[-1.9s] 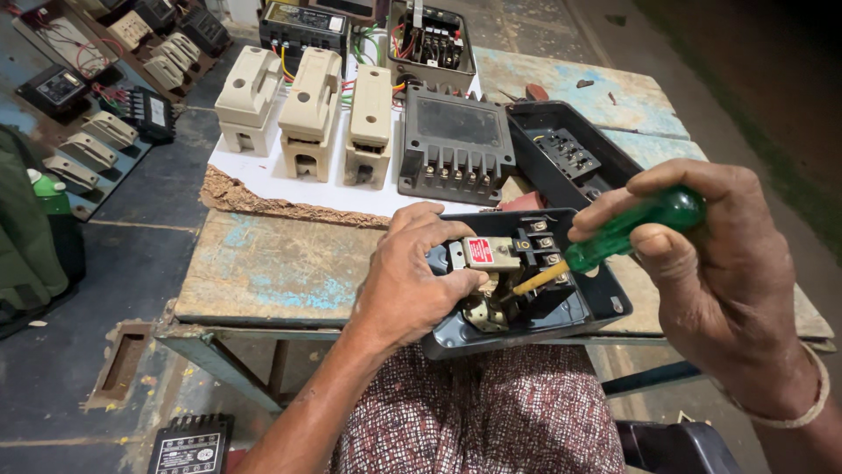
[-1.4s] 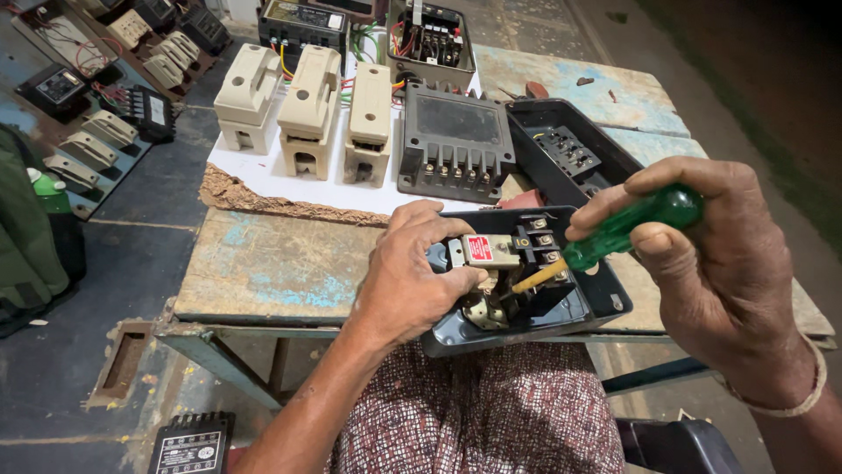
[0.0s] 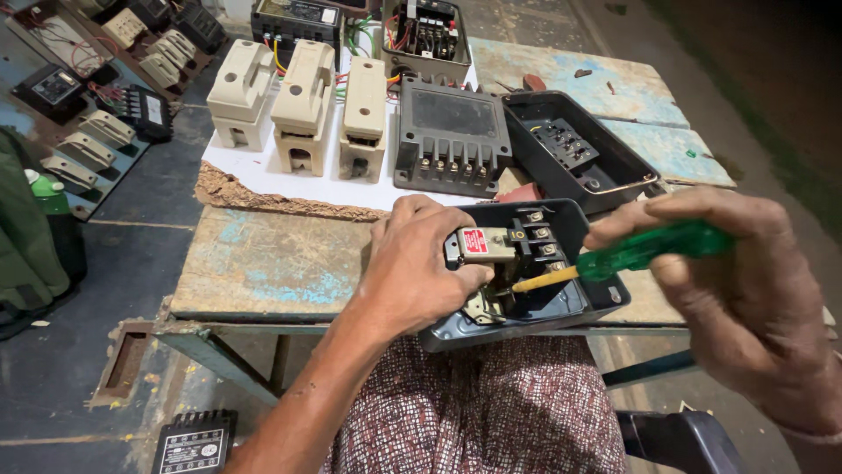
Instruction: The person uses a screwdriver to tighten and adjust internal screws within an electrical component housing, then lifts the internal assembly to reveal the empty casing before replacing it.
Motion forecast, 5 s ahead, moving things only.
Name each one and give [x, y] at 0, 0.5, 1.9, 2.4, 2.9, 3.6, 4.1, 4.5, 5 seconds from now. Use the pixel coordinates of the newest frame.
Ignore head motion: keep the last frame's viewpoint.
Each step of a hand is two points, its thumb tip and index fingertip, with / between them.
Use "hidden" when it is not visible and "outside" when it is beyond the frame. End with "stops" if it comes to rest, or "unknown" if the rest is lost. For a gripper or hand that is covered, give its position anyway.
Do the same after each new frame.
green-handled screwdriver: [612, 261] [601, 253] [644, 193] [612, 213] [620, 223] [617, 225] [610, 226] [611, 227] [604, 224]
left hand: [483, 280]/[469, 232] [482, 274]/[470, 226] [507, 253]/[507, 215] [506, 257]/[488, 209] [500, 263]/[489, 221] stops
right hand: [654, 268]/[650, 208] [607, 262]/[635, 190] [662, 175]/[695, 98] [625, 203]/[647, 139] [631, 219]/[659, 148] [626, 221]/[651, 150] [609, 223]/[642, 158] [609, 218]/[647, 164] [602, 223]/[619, 152]

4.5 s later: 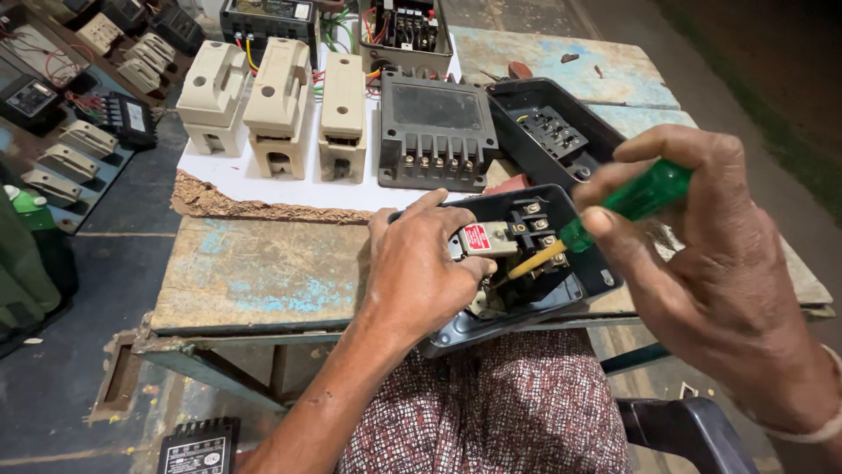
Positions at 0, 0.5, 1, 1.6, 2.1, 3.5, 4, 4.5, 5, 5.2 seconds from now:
green-handled screwdriver: [589, 226] [581, 225] [573, 219] [567, 218] [567, 222] [547, 235] [542, 254] [609, 241] [535, 264] [530, 265]
left hand: [483, 270]/[465, 227] [487, 270]/[465, 222] [480, 272]/[468, 223] [472, 267]/[467, 221] [481, 276]/[462, 219] [480, 276]/[462, 228] [478, 273]/[459, 225] [471, 271]/[459, 226] [460, 278]/[460, 226] [452, 283]/[460, 230]
right hand: [587, 217]/[623, 159] [579, 223]/[592, 148] [574, 207]/[583, 142] [571, 207]/[570, 147] [557, 195]/[575, 160] [583, 111]/[588, 182] [637, 103]/[596, 194] [833, 102]/[719, 228] [639, 146]/[587, 232] [627, 156]/[577, 236]

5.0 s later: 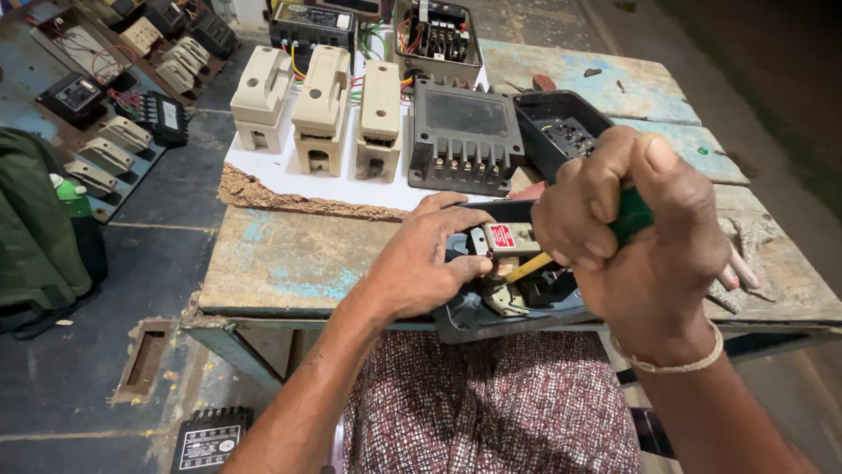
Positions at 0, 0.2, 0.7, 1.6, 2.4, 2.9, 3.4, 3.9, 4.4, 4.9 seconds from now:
green-handled screwdriver: [568, 249] [564, 250] [559, 255] [585, 250] [567, 247] [565, 246] [559, 245] [552, 242] [547, 246] [548, 236]
left hand: [486, 271]/[487, 223] [478, 275]/[487, 226] [474, 273]/[485, 218] [469, 278]/[484, 216] stops
right hand: [670, 145]/[617, 222] [659, 153]/[608, 226] [650, 162]/[602, 232] [741, 166]/[644, 235] [686, 171]/[608, 220] [666, 160]/[604, 215] [657, 146]/[597, 199] [647, 141]/[589, 191] [639, 153]/[584, 207] [630, 128]/[585, 190]

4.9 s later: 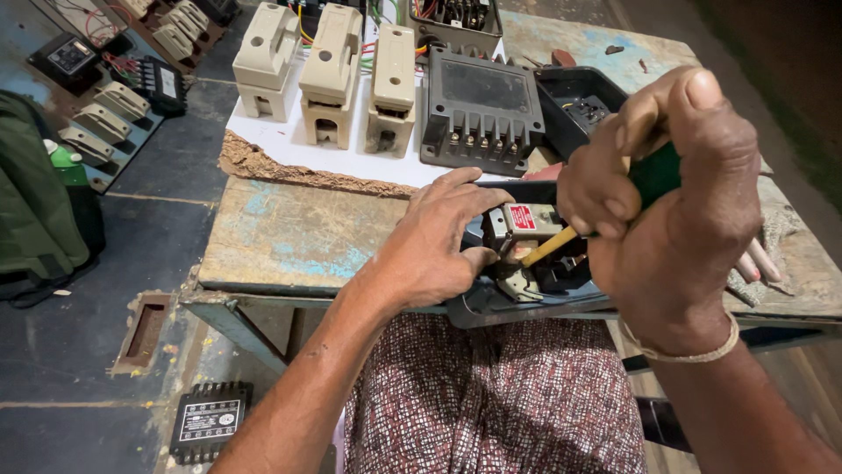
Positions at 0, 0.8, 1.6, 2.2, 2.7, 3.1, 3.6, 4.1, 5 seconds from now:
left hand: [480, 263]/[501, 198] [466, 278]/[493, 216] [463, 283]/[501, 203] [467, 281]/[502, 205] [474, 278]/[500, 206] [495, 265]/[502, 203] [500, 264]/[506, 202] [494, 260]/[501, 201] [495, 259]/[504, 198]
right hand: [706, 95]/[634, 170] [707, 99]/[630, 181] [583, 181]/[602, 113] [573, 202]/[609, 130] [586, 224]/[613, 128] [584, 202]/[616, 113] [579, 195]/[607, 118] [599, 211]/[616, 115] [585, 203]/[607, 118]

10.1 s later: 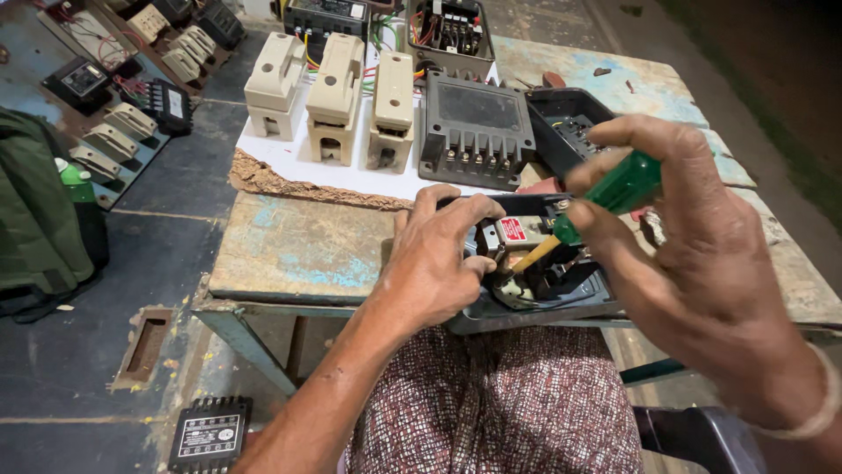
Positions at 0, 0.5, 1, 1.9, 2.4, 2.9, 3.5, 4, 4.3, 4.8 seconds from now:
green-handled screwdriver: [579, 221] [582, 215] [575, 216] [579, 212] [692, 205] [658, 222] [641, 227] [643, 226] [641, 232] [634, 233]
left hand: [490, 271]/[497, 216] [490, 267]/[498, 212] [493, 268]/[500, 216] [449, 261]/[483, 217] [482, 273]/[485, 217] [486, 272]/[484, 220] [486, 272]/[485, 219] [486, 272]/[485, 219] [486, 272]/[484, 219] [507, 270]/[485, 212]
right hand: [567, 205]/[590, 139] [583, 218]/[592, 135] [565, 200]/[589, 124] [567, 205]/[597, 120] [723, 184]/[776, 88] [673, 210]/[722, 134] [644, 210]/[706, 135] [643, 208]/[706, 137] [639, 216]/[704, 148] [761, 149]/[687, 210]

